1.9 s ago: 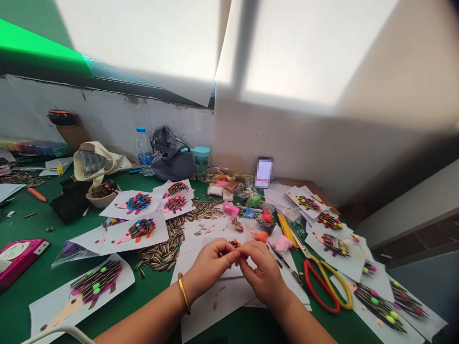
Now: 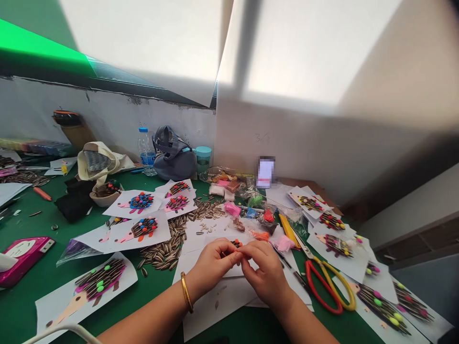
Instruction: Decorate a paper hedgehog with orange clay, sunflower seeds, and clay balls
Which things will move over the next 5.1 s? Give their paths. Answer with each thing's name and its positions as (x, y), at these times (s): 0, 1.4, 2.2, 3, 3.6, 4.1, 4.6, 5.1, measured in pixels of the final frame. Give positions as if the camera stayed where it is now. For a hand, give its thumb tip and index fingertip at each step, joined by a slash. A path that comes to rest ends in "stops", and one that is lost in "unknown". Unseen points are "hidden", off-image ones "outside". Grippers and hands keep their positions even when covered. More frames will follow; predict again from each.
left hand: (244, 253)/(241, 260) (242, 248)/(242, 249) (226, 237)/(232, 238) (219, 231)/(222, 230) (219, 231)/(222, 229) (221, 232)/(224, 231) (225, 234)/(230, 236) (222, 232)/(226, 240)
right hand: (243, 256)/(237, 255) (246, 252)/(240, 250) (226, 268)/(219, 266) (221, 279)/(217, 253) (219, 283)/(216, 255) (224, 278)/(216, 263) (223, 271)/(217, 268) (222, 274)/(217, 276)

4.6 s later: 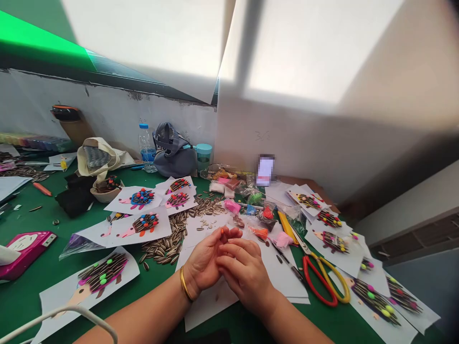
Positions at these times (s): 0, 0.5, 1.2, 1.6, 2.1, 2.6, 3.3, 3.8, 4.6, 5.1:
bag of orange clay: (261, 233) (261, 233) hidden hidden hidden hidden hidden hidden (257, 232) (244, 238)
small orange clay ball: hidden hidden (249, 237) (241, 246) (239, 247) (238, 246) (239, 245) hidden hidden hidden
left hand: (225, 229)/(230, 232) (222, 227)/(227, 235) (213, 222)/(215, 216) (211, 221)/(214, 217) (213, 222)/(215, 219) (213, 222)/(215, 219) (217, 225)/(219, 218) (219, 222)/(222, 233) (231, 234)/(229, 229) (235, 239)/(236, 238)
right hand: (223, 265)/(217, 262) (222, 268)/(218, 269) (251, 240)/(249, 239) (243, 248)/(242, 248) (241, 249)/(238, 247) (242, 249)/(237, 245) (244, 244)/(239, 243) (251, 240)/(244, 237) (261, 231)/(260, 232) (252, 240)/(246, 238)

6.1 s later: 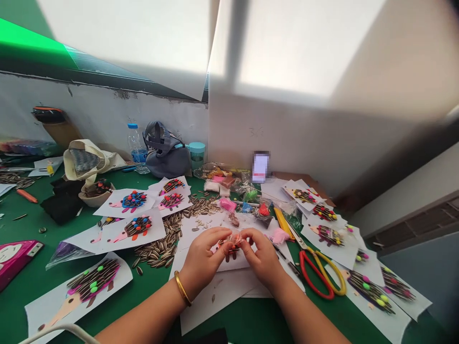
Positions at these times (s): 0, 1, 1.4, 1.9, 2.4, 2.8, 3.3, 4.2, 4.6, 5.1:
bag of orange clay: (235, 239) (256, 231) stops
bag of red clay: (263, 209) (262, 210) (261, 203) (240, 244) (241, 241) (239, 246) (239, 250) (242, 246) (249, 234) (254, 234)
left hand: (230, 242)/(234, 236) (216, 225)/(219, 237) (215, 226)/(219, 237) (230, 237)/(226, 239) (230, 237)/(230, 237) (226, 244)/(233, 256) (235, 250)/(235, 253) (227, 240)/(230, 240) (228, 234)/(226, 234) (223, 230)/(225, 230)
right hand: (244, 240)/(241, 241) (266, 211)/(265, 209) (261, 206)/(261, 209) (239, 247)/(237, 234) (244, 246)/(240, 237) (243, 248)/(237, 246) (240, 251)/(236, 252) (244, 249)/(238, 246) (251, 239)/(245, 226) (251, 238)/(255, 230)

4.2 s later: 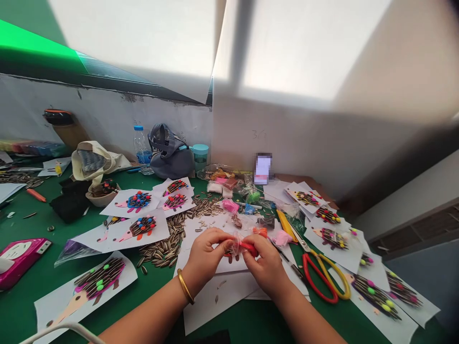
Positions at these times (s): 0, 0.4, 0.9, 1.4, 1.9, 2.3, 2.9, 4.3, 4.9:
bag of red clay: (245, 247) (252, 235) (257, 235) (249, 237) (247, 234) (250, 238) (257, 234) (256, 240) (256, 240)
small red clay ball: hidden (228, 232) (227, 229) (228, 237) (235, 250) (237, 246) (231, 239) hidden hidden
left hand: (231, 240)/(234, 241) (231, 234)/(229, 235) (227, 230)/(229, 230) (228, 232)/(230, 239) (237, 243)/(238, 261) (236, 239)/(241, 241) (231, 236)/(233, 239) (202, 221)/(229, 221) (202, 221)/(227, 220)
right hand: (247, 250)/(241, 247) (254, 240)/(248, 227) (254, 239)/(258, 232) (252, 240)/(249, 231) (241, 255)/(237, 251) (252, 239)/(251, 229) (260, 238)/(259, 237) (220, 273)/(213, 255) (214, 291)/(208, 257)

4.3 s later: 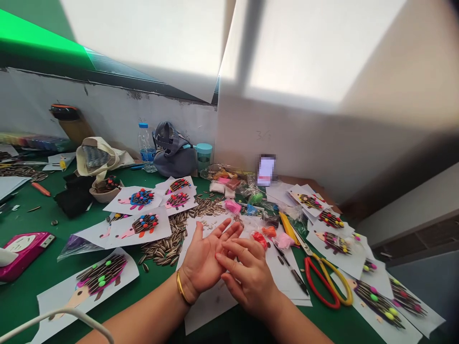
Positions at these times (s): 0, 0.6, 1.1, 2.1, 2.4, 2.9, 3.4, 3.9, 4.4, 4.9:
small red clay ball: hidden hidden hidden hidden hidden (217, 256) (233, 249) (248, 243) (233, 249) (232, 250)
left hand: (205, 221)/(231, 221) (204, 220)/(230, 220) (204, 219)/(230, 220) (204, 220)/(229, 220) (204, 219)/(229, 220) (205, 220)/(230, 221) (211, 222)/(235, 226) (218, 221)/(220, 219) (224, 228)/(225, 228) (218, 240)/(225, 238)
right hand: (222, 273)/(215, 255) (216, 291)/(210, 257) (213, 296)/(208, 258) (214, 293)/(208, 260) (214, 290)/(210, 259) (228, 266)/(218, 246) (222, 266)/(218, 268) (249, 245)/(248, 243) (236, 251)/(234, 251) (235, 252)/(232, 250)

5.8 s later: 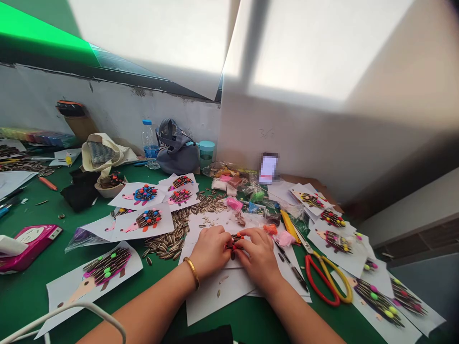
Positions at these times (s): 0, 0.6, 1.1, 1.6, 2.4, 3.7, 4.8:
bag of light pink clay: (285, 238) (285, 238) (285, 238) (285, 238) hidden (284, 239) (282, 226)
left hand: (227, 248)/(231, 248) (227, 248)/(231, 248) (217, 233)/(219, 233) (214, 233)/(214, 229) (214, 234)/(211, 235) (210, 235)/(213, 237) (210, 244)/(210, 248)
right hand: (238, 247)/(236, 247) (237, 248)/(233, 245) (259, 234)/(254, 230) (257, 237)/(249, 232) (268, 230)/(263, 222) (282, 253)/(280, 253) (292, 250)/(292, 248)

